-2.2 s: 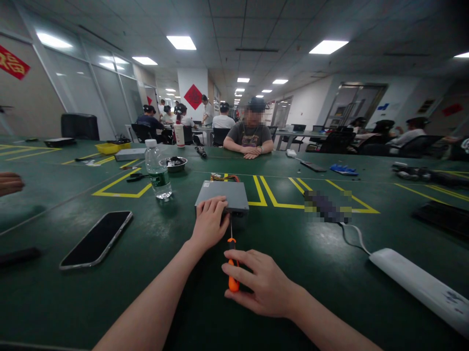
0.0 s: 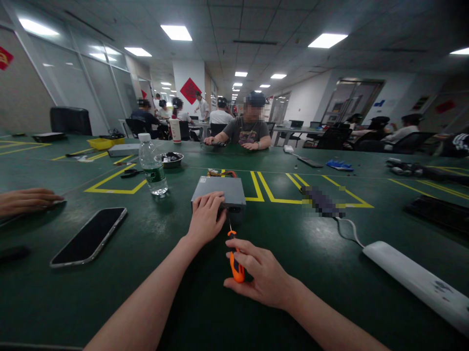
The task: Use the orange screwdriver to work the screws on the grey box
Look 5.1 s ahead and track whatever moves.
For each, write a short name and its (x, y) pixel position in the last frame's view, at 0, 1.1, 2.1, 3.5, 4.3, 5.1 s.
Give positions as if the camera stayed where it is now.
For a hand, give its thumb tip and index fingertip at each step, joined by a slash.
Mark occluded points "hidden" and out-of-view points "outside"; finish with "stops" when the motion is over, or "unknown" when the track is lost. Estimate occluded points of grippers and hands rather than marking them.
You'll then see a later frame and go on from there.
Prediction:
orange and black screwdriver: (234, 246) (253, 246) (246, 245) (243, 245) stops
right hand: (228, 287)/(229, 262) (255, 275)/(254, 261) (243, 280)/(241, 257) (240, 283)/(237, 254) (237, 284)/(240, 260) (239, 284)/(233, 259)

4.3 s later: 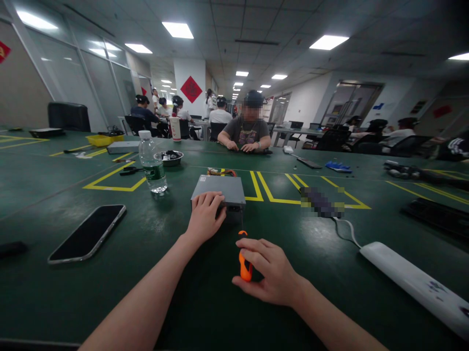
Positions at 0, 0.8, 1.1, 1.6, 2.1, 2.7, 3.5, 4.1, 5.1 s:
right hand: (236, 282)/(240, 258) (238, 282)/(233, 257) (236, 283)/(242, 263) (237, 287)/(241, 259) (236, 284)/(238, 259) (237, 281)/(231, 259) (235, 281)/(237, 261) (231, 285)/(238, 260) (234, 280)/(229, 262)

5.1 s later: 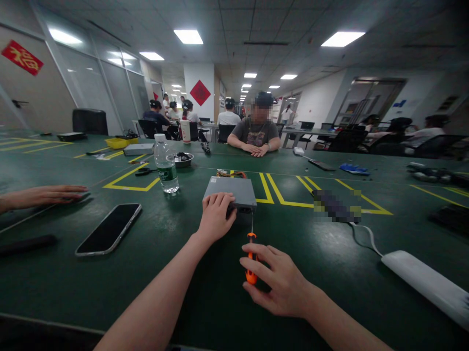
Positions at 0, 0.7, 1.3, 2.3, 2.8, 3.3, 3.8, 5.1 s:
orange and black screwdriver: (251, 248) (249, 247) (242, 246) stops
right hand: (247, 282)/(242, 264) (248, 284)/(249, 265) (240, 283)/(237, 263) stops

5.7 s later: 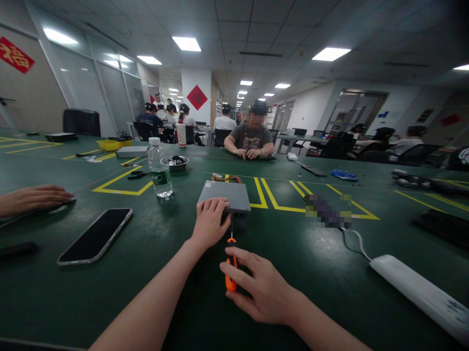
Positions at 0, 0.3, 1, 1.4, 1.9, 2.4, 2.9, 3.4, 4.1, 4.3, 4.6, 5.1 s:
orange and black screwdriver: (232, 253) (235, 251) (233, 251) (233, 251) (232, 250) (232, 250) (231, 251) (251, 253) (257, 248) (256, 248) stops
right hand: (232, 290)/(224, 266) (230, 291)/(234, 272) (232, 290)/(223, 268) (234, 291)/(225, 266) (233, 289)/(225, 266) (232, 287)/(225, 266) (231, 289)/(226, 268) (251, 286)/(252, 269) (259, 273)/(259, 259) (258, 275)/(258, 260) (252, 283)/(248, 263) (248, 285)/(248, 263)

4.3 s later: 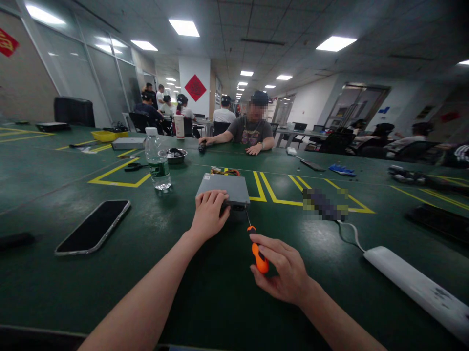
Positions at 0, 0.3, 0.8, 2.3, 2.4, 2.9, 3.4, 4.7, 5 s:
orange and black screwdriver: (255, 240) (251, 241) (252, 241) (250, 241) (250, 242) (251, 242) (260, 240) (262, 238) (264, 235)
right hand: (257, 266)/(257, 252) (250, 273)/(247, 255) (247, 276)/(247, 254) (248, 273)/(242, 250) (246, 276)/(247, 254) (248, 272)/(250, 256) (268, 256)/(257, 246) (263, 250)/(262, 239) (269, 247)/(264, 239)

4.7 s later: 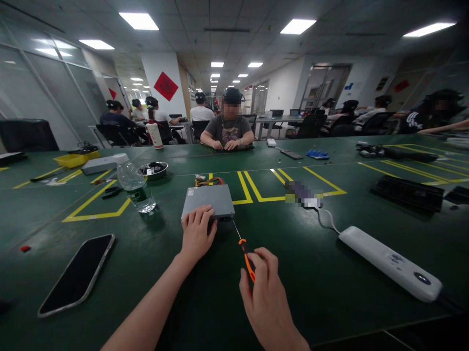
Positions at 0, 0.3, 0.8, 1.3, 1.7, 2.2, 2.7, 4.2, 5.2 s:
orange and black screwdriver: (246, 253) (249, 250) (245, 253) (244, 254) (242, 253) (239, 255) (239, 256) (228, 258) (231, 257)
right hand: (248, 267)/(248, 253) (253, 262)/(249, 252) (243, 268)/(245, 255) (240, 269)/(246, 258) (240, 268)/(244, 262) (240, 273)/(236, 260) (237, 270)/(242, 257) (230, 273)/(232, 254) (227, 264)/(229, 263)

